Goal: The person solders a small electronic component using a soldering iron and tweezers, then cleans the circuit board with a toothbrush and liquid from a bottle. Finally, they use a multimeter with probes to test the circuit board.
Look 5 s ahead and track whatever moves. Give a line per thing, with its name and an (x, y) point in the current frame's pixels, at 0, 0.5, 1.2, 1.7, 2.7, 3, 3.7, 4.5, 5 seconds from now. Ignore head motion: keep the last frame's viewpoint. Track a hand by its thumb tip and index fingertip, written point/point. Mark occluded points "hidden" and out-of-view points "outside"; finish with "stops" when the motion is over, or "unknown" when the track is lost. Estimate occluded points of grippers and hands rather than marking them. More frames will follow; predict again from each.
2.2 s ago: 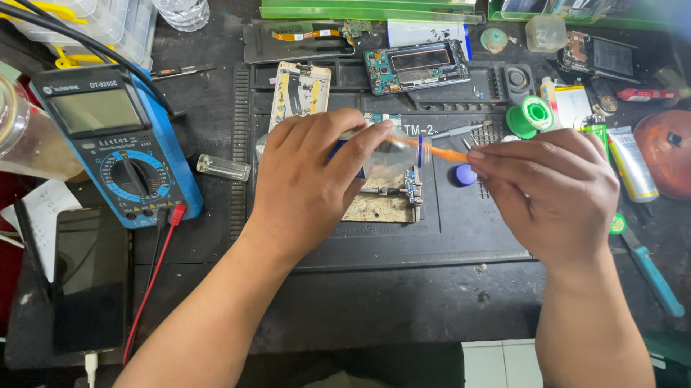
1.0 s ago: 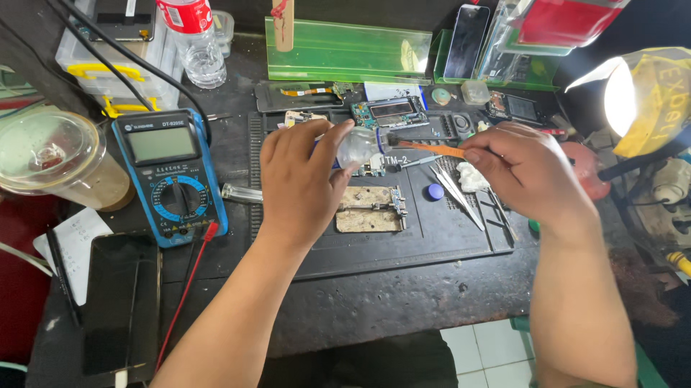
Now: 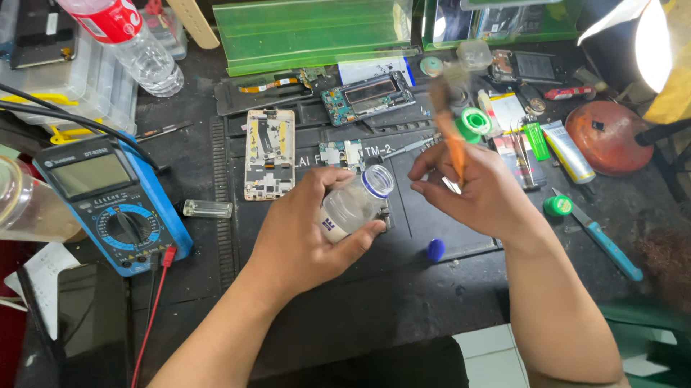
orange toothbrush: (452, 140) (415, 232) (459, 209) (394, 140) (431, 102) (427, 130) (428, 215) (405, 238) (400, 230)
clear plastic thinner bottle: (350, 207) (304, 177) (364, 234) (370, 212) (153, 46) (160, 52) (191, 98) stops
blue bottle cap: (436, 250) (409, 259) (406, 228) (388, 202) (124, 8) (134, 12) hidden hidden hidden
metal holder with small circuit board: (382, 218) (382, 218) (382, 218) (382, 218) (382, 218) (382, 218) (361, 213) stops
left hand: (374, 230)/(345, 176) (334, 192)/(296, 154) (371, 278)/(366, 215) (373, 225)/(345, 187) (184, 61)/(115, 32) (192, 67)/(128, 40) (354, 226)/(348, 210) (352, 221)/(351, 221) (350, 220)/(352, 219)
right hand: (417, 184)/(422, 178) (415, 277)/(445, 267) (433, 238)/(456, 196) (406, 181)/(425, 174) (457, 127)/(478, 138) (446, 151)/(453, 141) (477, 234)/(449, 220) (428, 274)/(415, 253) (424, 264)/(410, 243)

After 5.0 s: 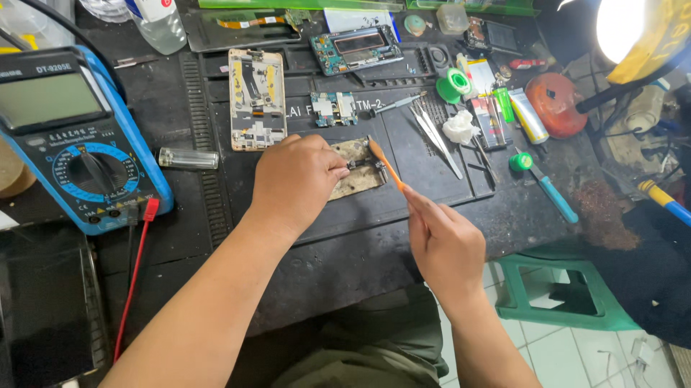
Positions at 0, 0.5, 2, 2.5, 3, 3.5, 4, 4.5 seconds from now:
orange toothbrush: (395, 179) (402, 193) (409, 89) (375, 122) (380, 135) (400, 100) (405, 94) (403, 201)
left hand: (340, 173)/(341, 172) (341, 171)/(340, 171) (347, 154)/(347, 149) (354, 169)/(355, 157) (309, 154)/(306, 154) (328, 159)/(323, 163) (349, 182)/(348, 193) (347, 196)/(352, 171)
right hand: (417, 210)/(405, 191) (428, 228)/(415, 209) (432, 95)/(455, 115) (388, 182)/(366, 135) (397, 133)/(387, 127) (423, 97)/(428, 111) (429, 91)/(434, 104) (425, 208)/(412, 200)

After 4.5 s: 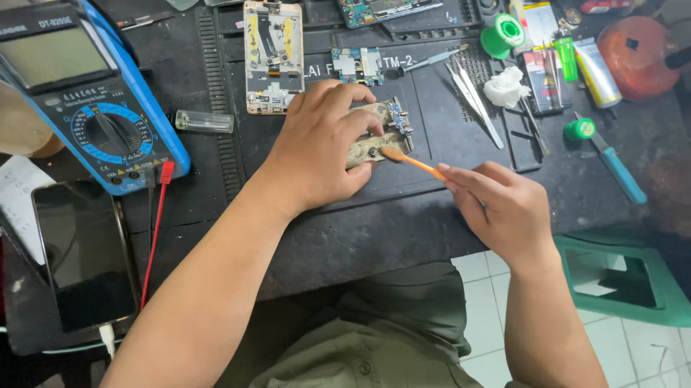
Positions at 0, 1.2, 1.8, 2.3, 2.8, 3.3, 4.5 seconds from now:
orange toothbrush: (432, 170) (444, 174) (441, 169) (437, 172) (438, 171) (458, 146) (446, 160)
left hand: (369, 164)/(374, 136) (379, 166)/(377, 145) (384, 162)/(377, 150) (385, 158)/(381, 151) (385, 158)/(382, 152) (389, 156)/(381, 153) (361, 124)/(346, 121)
right hand: (456, 179)/(441, 170) (460, 186)/(455, 180) (459, 179)/(450, 174) (457, 181)/(447, 173) (454, 178)/(451, 176) (471, 158)/(465, 153) (458, 172)/(456, 166)

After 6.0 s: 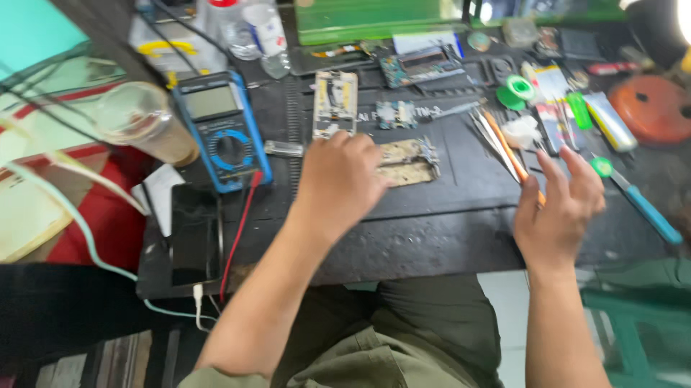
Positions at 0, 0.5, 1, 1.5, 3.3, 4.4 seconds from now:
red multimeter probe with lead: (236, 235) (236, 235) (236, 235) (236, 235) (236, 286) (269, 305)
black multimeter probe with lead: (246, 209) (246, 209) (246, 209) (246, 209) (246, 209) (260, 277)
black multimeter dial: (230, 150) (243, 141) (241, 145) (240, 150) stops
left hand: (392, 181)/(374, 160) (240, 136)/(228, 154) (229, 147)/(223, 172) (249, 160)/(231, 140) (230, 320)/(236, 314) (254, 332)/(270, 326)
right hand: (533, 176)/(539, 156) (547, 187)/(553, 168) (552, 189)/(555, 171) (562, 186)/(563, 170) (571, 191)/(571, 211) outside/(308, 364)

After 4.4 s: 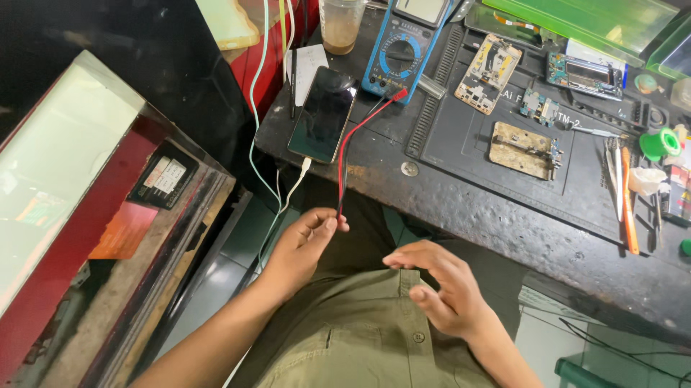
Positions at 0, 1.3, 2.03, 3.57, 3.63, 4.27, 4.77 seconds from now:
red multimeter probe with lead: (341, 210) (354, 223) (412, 238) (516, 291) (517, 287) (537, 267) (510, 226)
black multimeter probe with lead: (343, 183) (332, 211) (405, 221) (84, 339) (18, 299) (450, 222) (454, 193)
left hand: (333, 222)/(344, 226) (339, 239)/(340, 249) (398, 232)/(394, 149) (19, 301)/(25, 317) (25, 290)/(32, 306) (444, 225)/(467, 237) (445, 200)/(458, 217)
right hand: (415, 292)/(393, 262) (554, 112)/(500, 112) (394, 225)/(386, 239) (563, 297)/(525, 284) (579, 309)/(534, 289) (539, 267)/(543, 256) (501, 214)/(507, 206)

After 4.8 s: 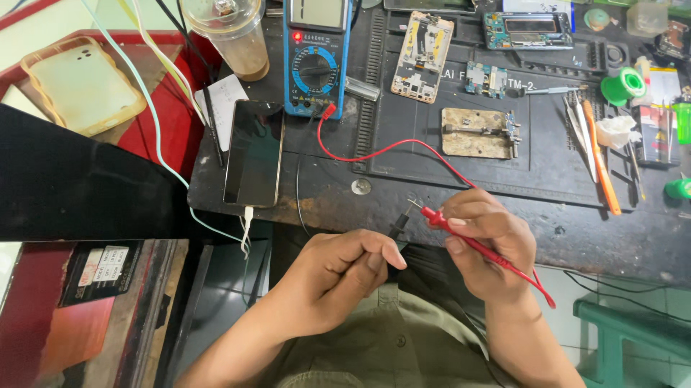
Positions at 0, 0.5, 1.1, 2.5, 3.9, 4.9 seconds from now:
red multimeter probe with lead: (470, 240) (523, 267) outside (576, 136) stops
black multimeter probe with lead: (389, 239) (391, 242) (587, 44) (487, 101) (492, 110) (496, 117)
left hand: (378, 254)/(398, 266) (368, 252)/(426, 230) (595, 40)/(599, 68) (502, 100)/(500, 106) (510, 113)/(508, 115) (516, 120)/(511, 122)
right hand: (451, 240)/(457, 229) (524, 254)/(502, 269) outside (550, 135)/(550, 130) (548, 130)/(547, 133) (547, 132)/(546, 137)

